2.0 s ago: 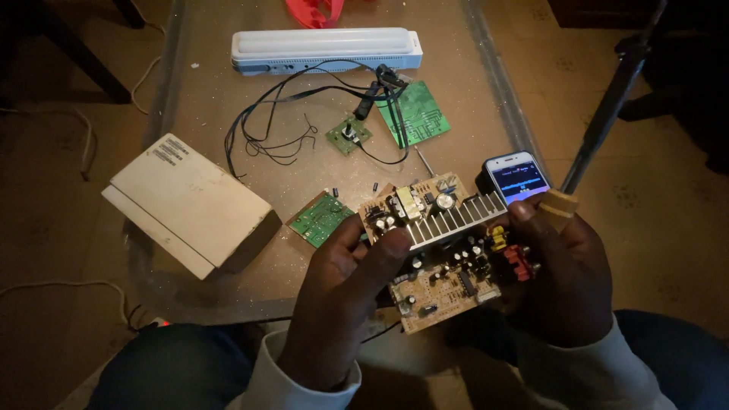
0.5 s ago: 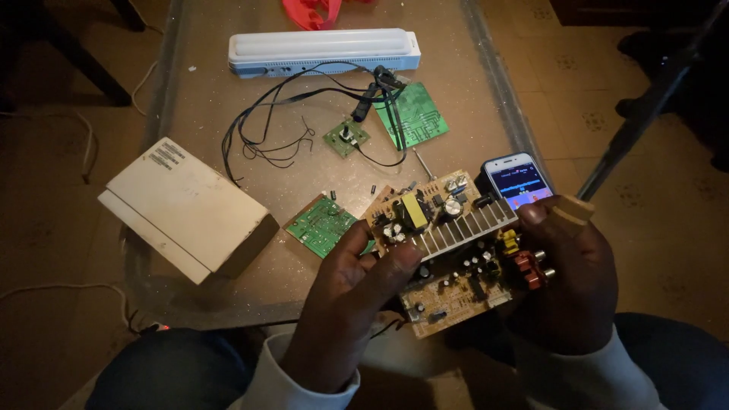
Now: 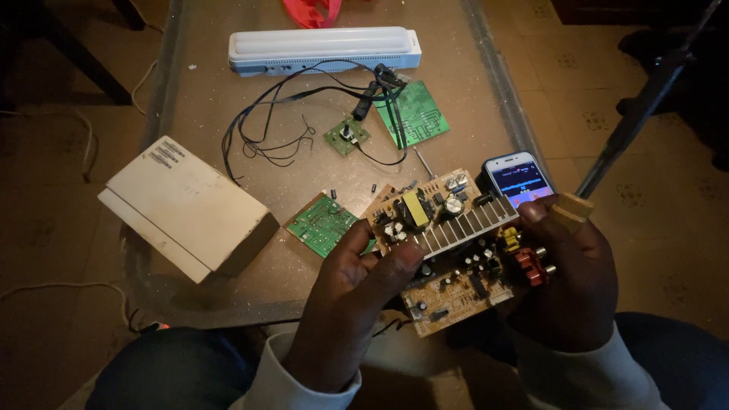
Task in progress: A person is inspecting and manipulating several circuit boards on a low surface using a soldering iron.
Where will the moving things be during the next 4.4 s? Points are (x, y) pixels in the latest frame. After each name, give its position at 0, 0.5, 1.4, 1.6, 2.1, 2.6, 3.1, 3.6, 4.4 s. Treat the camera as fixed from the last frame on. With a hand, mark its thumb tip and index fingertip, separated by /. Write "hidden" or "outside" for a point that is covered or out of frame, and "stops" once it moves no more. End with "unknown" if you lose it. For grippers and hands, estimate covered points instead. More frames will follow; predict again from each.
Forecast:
soldering iron with wooden handle: (615, 148) (610, 146) (603, 149) (602, 148) (587, 150) (573, 151) (581, 149) (595, 145) (578, 143)
left hand: (408, 256)/(415, 229) (409, 256)/(415, 234) (401, 251)/(411, 250) (394, 247)/(409, 254) (381, 239)/(406, 249) (383, 246)/(404, 238) (390, 250)/(413, 225) (366, 243)/(366, 235) (391, 242)/(416, 219)
right hand: (514, 231)/(516, 216) (502, 239)/(516, 214) (509, 230)/(505, 224) (529, 218)/(511, 225) (510, 237)/(503, 226) (505, 246)/(501, 231) (514, 253)/(505, 234) (525, 233)/(513, 233) (519, 225)/(500, 225)

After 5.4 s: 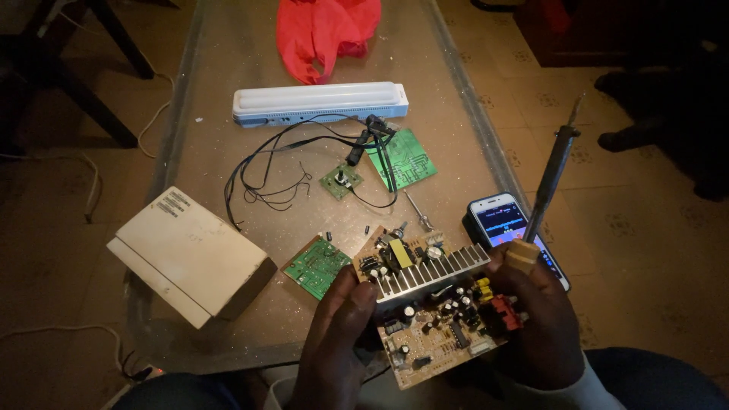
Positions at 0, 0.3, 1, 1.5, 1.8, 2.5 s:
tan circuit board with heatsink: (433, 301) (433, 301) (433, 302) (381, 275) (224, 249) (200, 257)
soldering iron with wooden handle: (544, 196) (547, 192) (545, 192) (560, 187) (442, 279) (355, 327)
left hand: (370, 294)/(398, 283) (369, 295)/(399, 279) (370, 295)/(399, 271) (320, 301)/(329, 287) (127, 280)/(155, 217) (102, 286)/(152, 215)
right hand: (502, 270)/(489, 267) (504, 272)/(490, 265) (504, 272)/(488, 266) (509, 253)/(489, 265) (457, 365)/(457, 336) (455, 374)/(433, 357)

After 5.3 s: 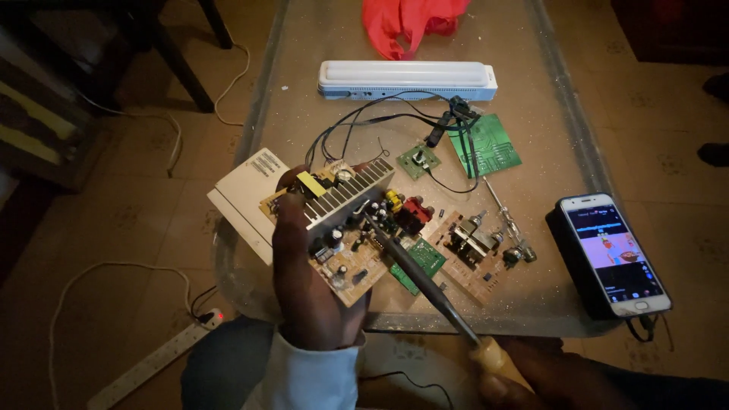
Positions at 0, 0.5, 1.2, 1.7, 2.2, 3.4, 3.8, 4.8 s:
tan circuit board with heatsink: (342, 225) (267, 201) (287, 214) (291, 215) (294, 214) (305, 220) stops
soldering iron with wooden handle: (442, 303) (475, 264) (481, 244) (484, 243) (485, 239) (520, 222) (506, 228) (515, 225)
left hand: (297, 215)/(315, 164) (207, 187)/(224, 145) (240, 193)/(251, 183) (247, 194)/(257, 201) (288, 211)/(246, 193) (490, 274)/(496, 291) (489, 279)/(497, 325) (527, 293)/(532, 281)
right hand: (552, 409)/(529, 406) (526, 333)/(505, 369) (525, 313)/(510, 349) (525, 304)/(510, 339) (525, 300)/(512, 335) (506, 319)/(505, 312) (490, 343)/(492, 320) (501, 314)/(498, 307)

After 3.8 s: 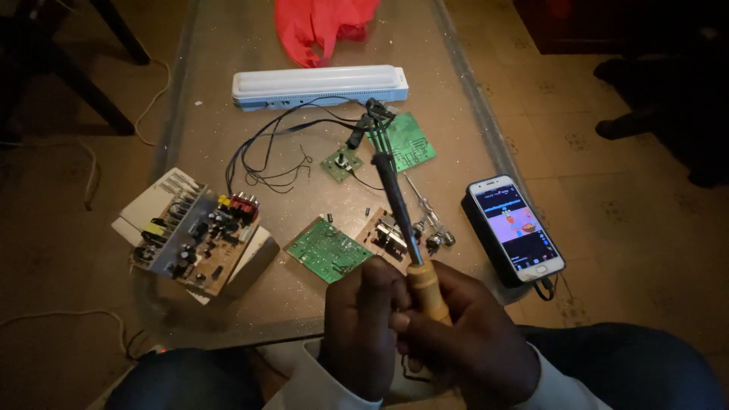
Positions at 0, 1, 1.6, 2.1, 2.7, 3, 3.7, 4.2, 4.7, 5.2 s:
soldering iron with wooden handle: (402, 218) (409, 214) (385, 237) (402, 225) (450, 195) (443, 200) (512, 171) (529, 171) stops
green circuit board with reddish-brown component side: (327, 251) (327, 251) (327, 251) (327, 251) (327, 251) (345, 251) (416, 250) (422, 274) (418, 279) (422, 282)
left hand: (381, 268)/(399, 310) (419, 275)/(426, 263) (262, 227)/(263, 217) (297, 225)/(301, 204) (374, 288)/(332, 221) (366, 281)/(333, 215) (457, 293)/(411, 211) (397, 261)/(385, 224) (397, 268)/(394, 239) (418, 280)/(426, 266)
right hand: (397, 327)/(399, 306) (403, 299)/(403, 293) (395, 317)/(404, 314) (408, 303)/(415, 304) (446, 268)/(450, 266) (441, 270)/(449, 266) (464, 255)/(472, 256) (466, 261)/(490, 263) (464, 263)/(467, 257) (465, 262)/(483, 261)

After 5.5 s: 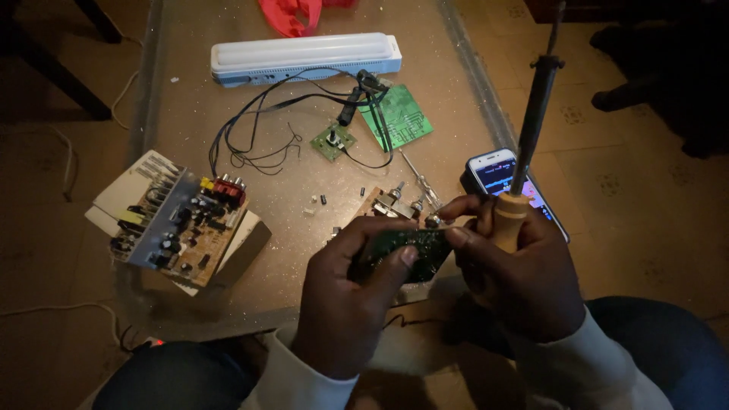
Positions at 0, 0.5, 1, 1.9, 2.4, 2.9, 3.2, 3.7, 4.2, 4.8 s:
soldering iron with wooden handle: (527, 142) (528, 142) (540, 140) (538, 143) (539, 144) (539, 140) (537, 140) (461, 179) (381, 234) (373, 250)
green circuit board with reddish-brown component side: (410, 254) (429, 223) (426, 236) (435, 248) (452, 244) (468, 251) (462, 253) (363, 222) (255, 211) (271, 206)
left hand: (406, 261)/(414, 239) (448, 282)/(444, 271) (473, 318)/(438, 231) (430, 280)/(422, 243) (441, 281)/(432, 251) (447, 274)/(438, 252) (441, 268)/(433, 253) (340, 231)/(344, 207) (267, 216)/(278, 186) (283, 220)/(279, 183)
right hand: (456, 238)/(487, 243) (474, 229)/(478, 230) (473, 231)/(489, 235) (481, 227)/(487, 230) (490, 225)/(486, 228) (490, 220)/(471, 224) (486, 222)/(477, 228) (449, 256)/(427, 272) (407, 302)/(419, 314) (404, 312)/(410, 333)

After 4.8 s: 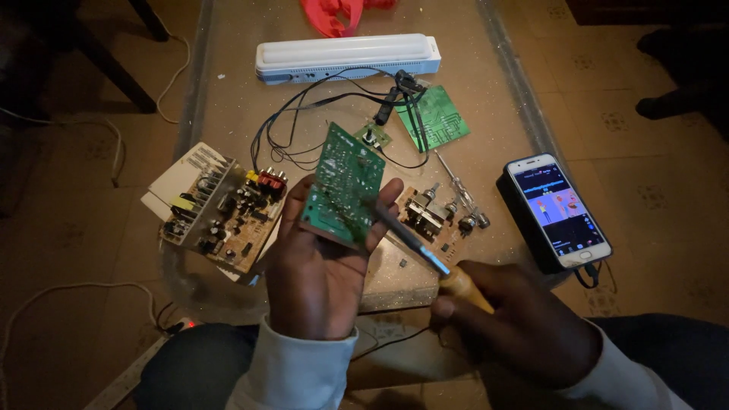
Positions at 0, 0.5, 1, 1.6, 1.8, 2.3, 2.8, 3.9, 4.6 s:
soldering iron with wooden handle: (412, 244) (506, 173) (517, 169) (511, 174) (517, 170) (493, 177) (492, 175) (482, 188) (508, 174)
green circuit board with reddish-brown component side: (343, 188) (443, 228) (462, 232) (471, 232) (471, 231) (454, 234) (461, 231) (445, 228) (468, 238)
left hand: (329, 208)/(327, 173) (424, 233)/(434, 217) (450, 245)/(454, 228) (457, 253)/(463, 232) (454, 248)/(465, 236) (437, 246)/(444, 230) (451, 256)/(453, 235) (414, 241)/(432, 216) (442, 250)/(457, 231)
right hand: (442, 306)/(446, 327) (469, 268)/(464, 255) (475, 264)/(472, 247) (485, 258)/(478, 253) (484, 260)/(481, 259) (468, 261)/(463, 258) (467, 265)/(464, 261) (460, 283)/(451, 263) (473, 260)/(472, 254)

